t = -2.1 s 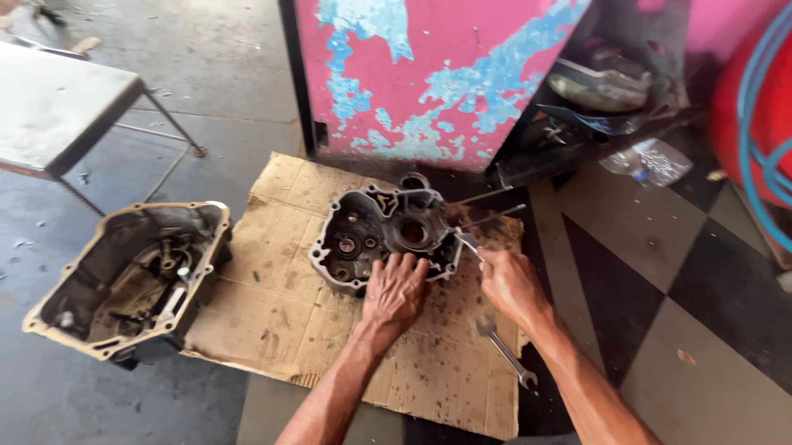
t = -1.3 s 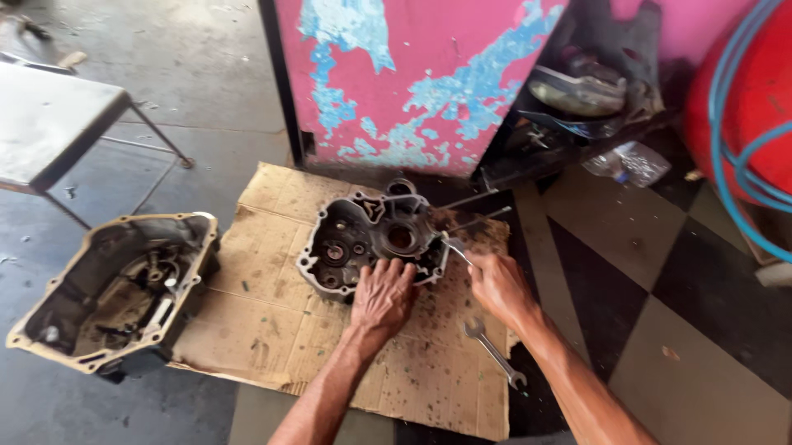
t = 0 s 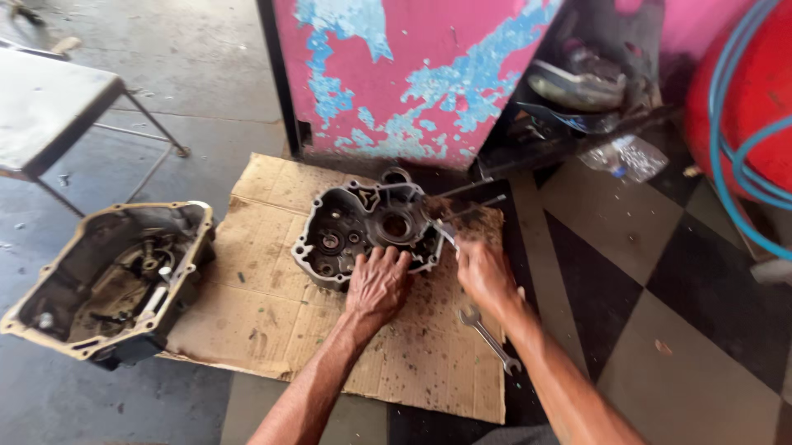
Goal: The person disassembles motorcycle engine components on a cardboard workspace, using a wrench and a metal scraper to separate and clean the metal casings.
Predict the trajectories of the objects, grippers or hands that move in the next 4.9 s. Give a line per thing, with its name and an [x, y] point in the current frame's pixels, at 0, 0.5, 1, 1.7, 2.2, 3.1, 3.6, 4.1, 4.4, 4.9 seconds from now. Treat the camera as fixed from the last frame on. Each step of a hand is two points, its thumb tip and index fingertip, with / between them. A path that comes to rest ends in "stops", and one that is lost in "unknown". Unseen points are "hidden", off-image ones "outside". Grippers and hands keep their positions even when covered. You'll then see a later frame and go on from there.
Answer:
flat metal scraper: [450, 239] [475, 271] [459, 272] [446, 258] [448, 254] [453, 257] [451, 256] stops
left hand: [403, 279]/[405, 261] [410, 276]/[388, 249] [427, 281]/[400, 244] [428, 281]/[399, 244] [427, 283]/[402, 244] [425, 287]/[401, 245] [427, 281]/[402, 239] [426, 281]/[401, 239] [422, 280]/[399, 243] [423, 283]/[399, 246]
right hand: [462, 249]/[459, 239] [486, 287]/[483, 275] [466, 288]/[465, 274] [456, 273]/[456, 267] [457, 270]/[457, 257] [462, 271]/[460, 260] [461, 266]/[457, 257] [464, 261]/[463, 253] [456, 260]/[457, 250] [459, 263]/[457, 258]

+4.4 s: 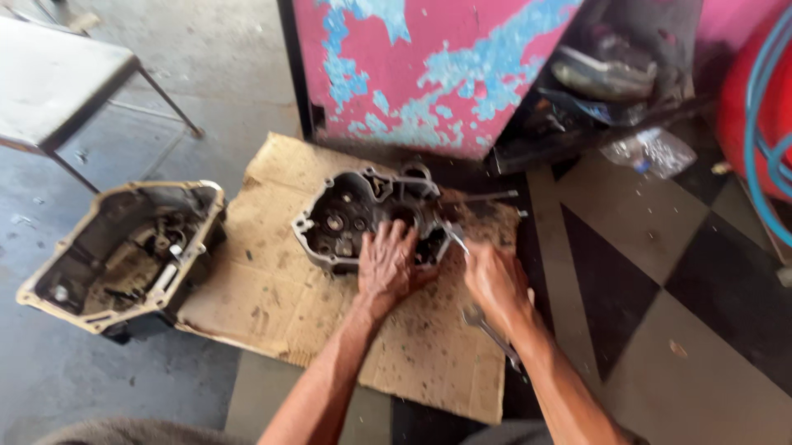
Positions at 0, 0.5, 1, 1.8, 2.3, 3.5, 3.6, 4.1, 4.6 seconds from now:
flat metal scraper: [460, 242] [460, 242] [475, 264] [462, 243] [460, 238] [466, 239] [464, 242] [465, 243] [492, 260]
right hand: [469, 251]/[470, 242] [472, 255]/[470, 249] [482, 276]/[480, 264] [472, 255]/[470, 244] [476, 249]/[471, 240] [479, 254]/[473, 242] [474, 254]/[471, 239] [481, 258]/[473, 248] [498, 277]/[497, 266]

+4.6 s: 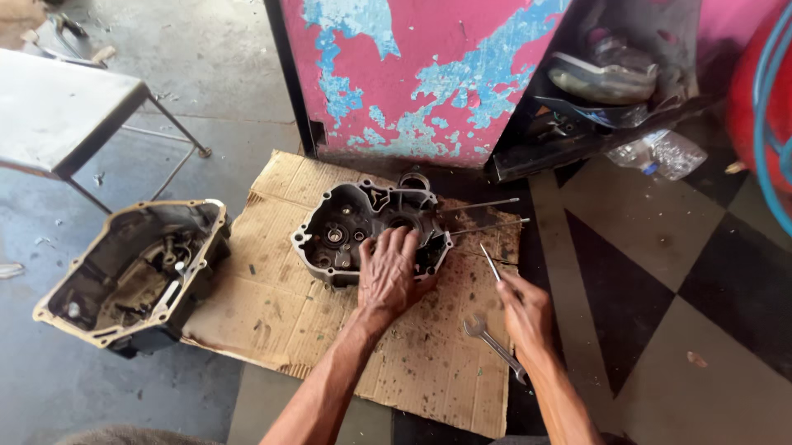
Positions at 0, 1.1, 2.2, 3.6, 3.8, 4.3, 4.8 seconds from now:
engine crankcase half with long studs: [371, 232] [375, 236] [367, 234] [368, 229] [367, 234] [329, 234] [363, 221]
flat metal scraper: [493, 266] [478, 266] [455, 257] [482, 282] [485, 279] [483, 261] [488, 274]
left hand: [436, 278]/[417, 234] [403, 252]/[382, 248] [402, 254]/[376, 239] [441, 280]/[435, 254] [476, 251]/[472, 220] [453, 197]/[455, 170] [461, 125]/[433, 144]
right hand: [498, 283]/[498, 271] [482, 280]/[484, 260] [465, 270]/[465, 257] [486, 300]/[491, 291] [485, 294]/[487, 289] [484, 276]/[484, 272] [486, 287]/[489, 278]

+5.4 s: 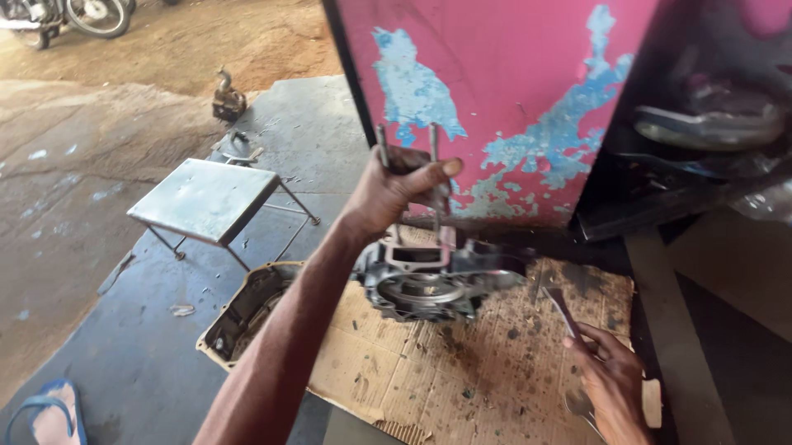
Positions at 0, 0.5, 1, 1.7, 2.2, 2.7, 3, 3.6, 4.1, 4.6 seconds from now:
engine crankcase half with long studs: [423, 279] [426, 291] [407, 302] [428, 299] [414, 311] [409, 317] [407, 319] [406, 321] [404, 308] [385, 303]
flat metal scraper: [568, 319] [574, 305] [563, 295] [581, 291] [539, 320] [485, 309] [474, 299] [471, 284] [467, 271] [462, 258]
left hand: [452, 168]/[446, 184] [482, 215]/[479, 215] [468, 221]/[473, 221] [498, 216]/[500, 225] [484, 184]/[458, 205] [464, 173]/[451, 197] [462, 173]/[450, 198] [461, 174]/[451, 198] [461, 178]/[438, 204] [440, 182]/[442, 212]
right hand: [566, 345]/[570, 329] [571, 329]/[568, 323] [561, 317]/[551, 319] [582, 306]/[573, 316] [548, 355]/[551, 327] [491, 333]/[494, 300] [493, 325]/[487, 302] [491, 311]/[491, 294] [487, 293]/[484, 273] [488, 275]/[479, 261]

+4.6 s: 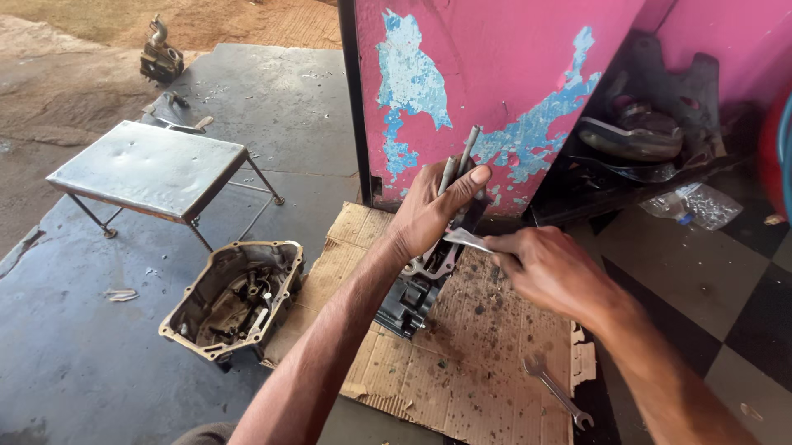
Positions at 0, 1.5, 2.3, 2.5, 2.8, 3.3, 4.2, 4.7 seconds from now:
engine crankcase half with long studs: [417, 284] [440, 274] [438, 269] [437, 270] [436, 270] [435, 269] [431, 271] [426, 270]
flat metal scraper: [475, 244] [503, 265] [495, 261] [495, 262] [492, 260] [491, 264] [487, 265] [490, 259]
left hand: [485, 169]/[471, 199] [515, 166]/[509, 173] [516, 165]/[506, 172] [517, 168]/[510, 173] [521, 170]/[510, 175] [519, 168]/[507, 178] [517, 172]/[509, 177] [503, 166]/[496, 174]
right hand: [502, 259]/[490, 247] [521, 285]/[517, 264] [517, 277]/[508, 258] [514, 275]/[505, 256] [515, 273]/[504, 257] [514, 281]/[505, 265] [510, 281]/[498, 259] [536, 289]/[510, 269]

